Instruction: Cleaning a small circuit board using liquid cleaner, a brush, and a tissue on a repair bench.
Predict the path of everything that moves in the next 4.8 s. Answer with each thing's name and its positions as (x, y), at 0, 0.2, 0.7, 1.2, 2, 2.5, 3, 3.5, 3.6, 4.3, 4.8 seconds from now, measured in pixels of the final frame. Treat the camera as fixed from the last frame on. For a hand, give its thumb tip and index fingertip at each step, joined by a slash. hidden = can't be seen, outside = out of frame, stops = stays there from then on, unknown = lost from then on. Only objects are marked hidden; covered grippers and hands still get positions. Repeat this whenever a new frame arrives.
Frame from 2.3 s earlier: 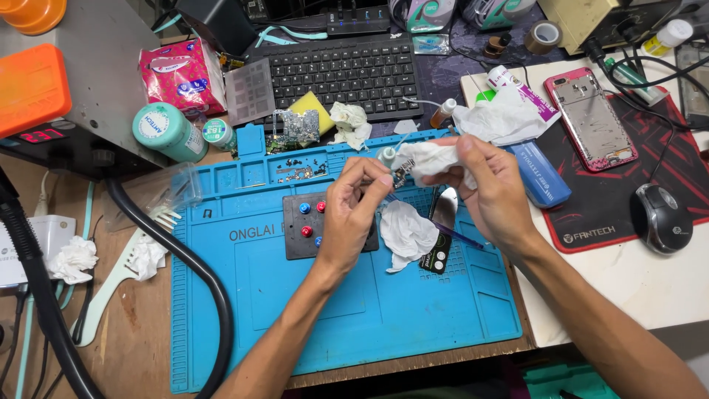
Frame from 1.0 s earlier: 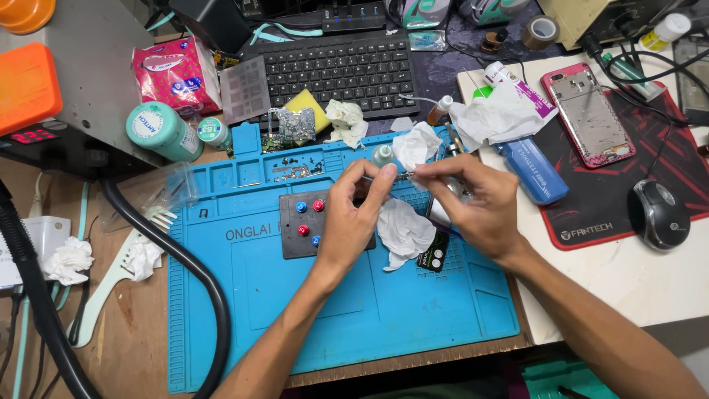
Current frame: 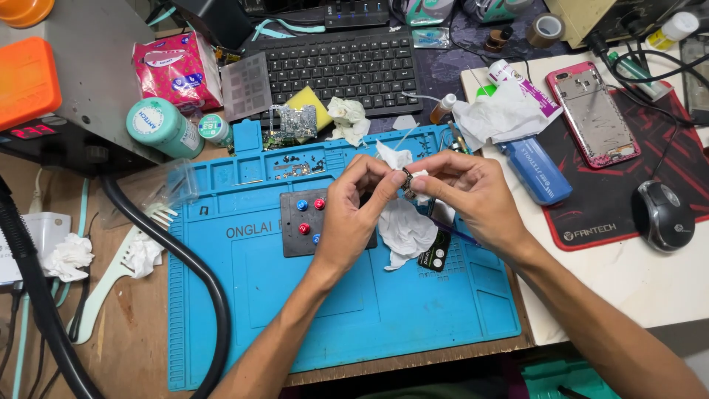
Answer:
small circuit board: (405, 182) (404, 174) (402, 180) (409, 208) (410, 193) (425, 198) (408, 176) (406, 176) (407, 174) (404, 184) (398, 182)
crumpled white tissue: (397, 161) (399, 157) (420, 165) (409, 177) (425, 180) (416, 167) (431, 159) (430, 178) (432, 169) (440, 194) (438, 192)
left hand: (401, 173)/(398, 184) (410, 179)/(403, 182) (401, 176)/(399, 184) (410, 202)/(404, 209) (416, 213)/(406, 209) (420, 212)/(418, 210) (399, 192)/(397, 197) (408, 184)/(403, 180) (407, 182)/(402, 181) (401, 192)/(394, 195) (398, 185)/(396, 187)
right hand: (411, 181)/(407, 163) (411, 180)/(409, 168) (430, 154)/(419, 144) (418, 212)/(414, 180) (437, 177)/(437, 153) (428, 174)/(429, 153) (450, 152)/(442, 134) (426, 168)/(427, 150) (435, 154)/(431, 140) (416, 178)/(411, 162) (418, 181)/(415, 167)

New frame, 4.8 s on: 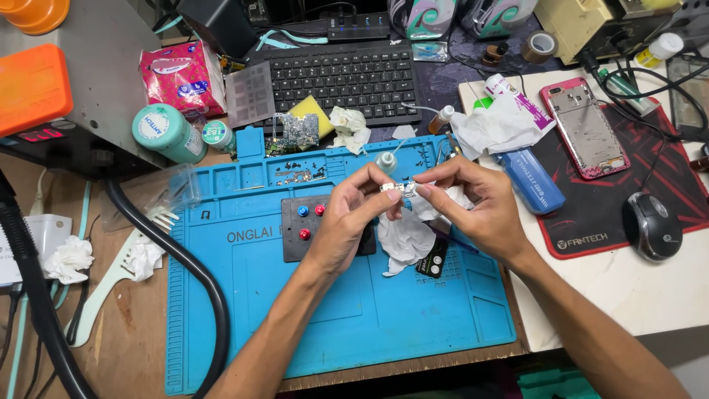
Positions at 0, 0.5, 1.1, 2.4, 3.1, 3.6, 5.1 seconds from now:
crumpled white tissue: (438, 201) (439, 203) (439, 205) (432, 213) (445, 195) (432, 178) (400, 194)
rounded wad of white tissue: (405, 238) (405, 238) (405, 238) (405, 238) (412, 222) (405, 227) (405, 227)
left hand: (400, 193)/(397, 195) (386, 184)/(395, 191) (381, 183)/(395, 194) (350, 161)/(358, 175) (326, 154)/(337, 166) (329, 150)/(337, 162) (292, 170)/(297, 181)
right hand: (418, 189)/(416, 176) (421, 190)/(420, 176) (422, 192)/(422, 178) (399, 228)/(400, 196) (420, 194)/(428, 184) (429, 188)/(415, 157) (376, 175)/(375, 136)

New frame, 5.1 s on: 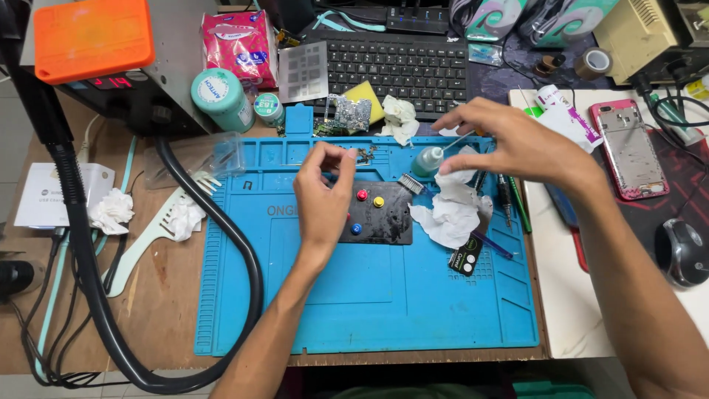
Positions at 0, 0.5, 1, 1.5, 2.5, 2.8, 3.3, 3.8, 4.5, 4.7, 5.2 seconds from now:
green squeeze bottle with needle tip: (427, 163) (426, 159) (429, 163) (421, 180) (396, 175) stops
left hand: (349, 151)/(350, 162) (272, 149)/(277, 155) (254, 154)/(253, 163) (405, 205)/(418, 166) (388, 191)/(400, 156) stops
right hand: (435, 166)/(435, 128) (420, 176)/(417, 145) (423, 174)/(423, 149) (411, 196)/(416, 163) (439, 157)/(436, 146) (441, 158)/(436, 149) stops

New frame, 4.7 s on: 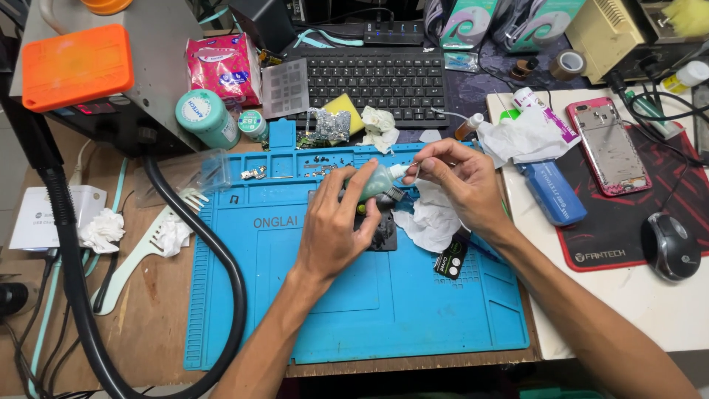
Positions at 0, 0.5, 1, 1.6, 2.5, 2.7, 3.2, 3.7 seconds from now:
left hand: (368, 199)/(377, 163) (368, 198)/(376, 162) (371, 199)/(381, 167) (372, 196)/(376, 161) (373, 197)/(379, 163) (373, 197)/(379, 163) (370, 198)/(379, 165) (387, 199)/(385, 162)
right hand: (420, 158)/(412, 155) (417, 162)/(411, 158) (425, 160)/(417, 158) (422, 156)/(420, 148) (427, 154)/(421, 150) (425, 155)/(418, 150) (421, 158)/(415, 153) (413, 170)/(416, 140)

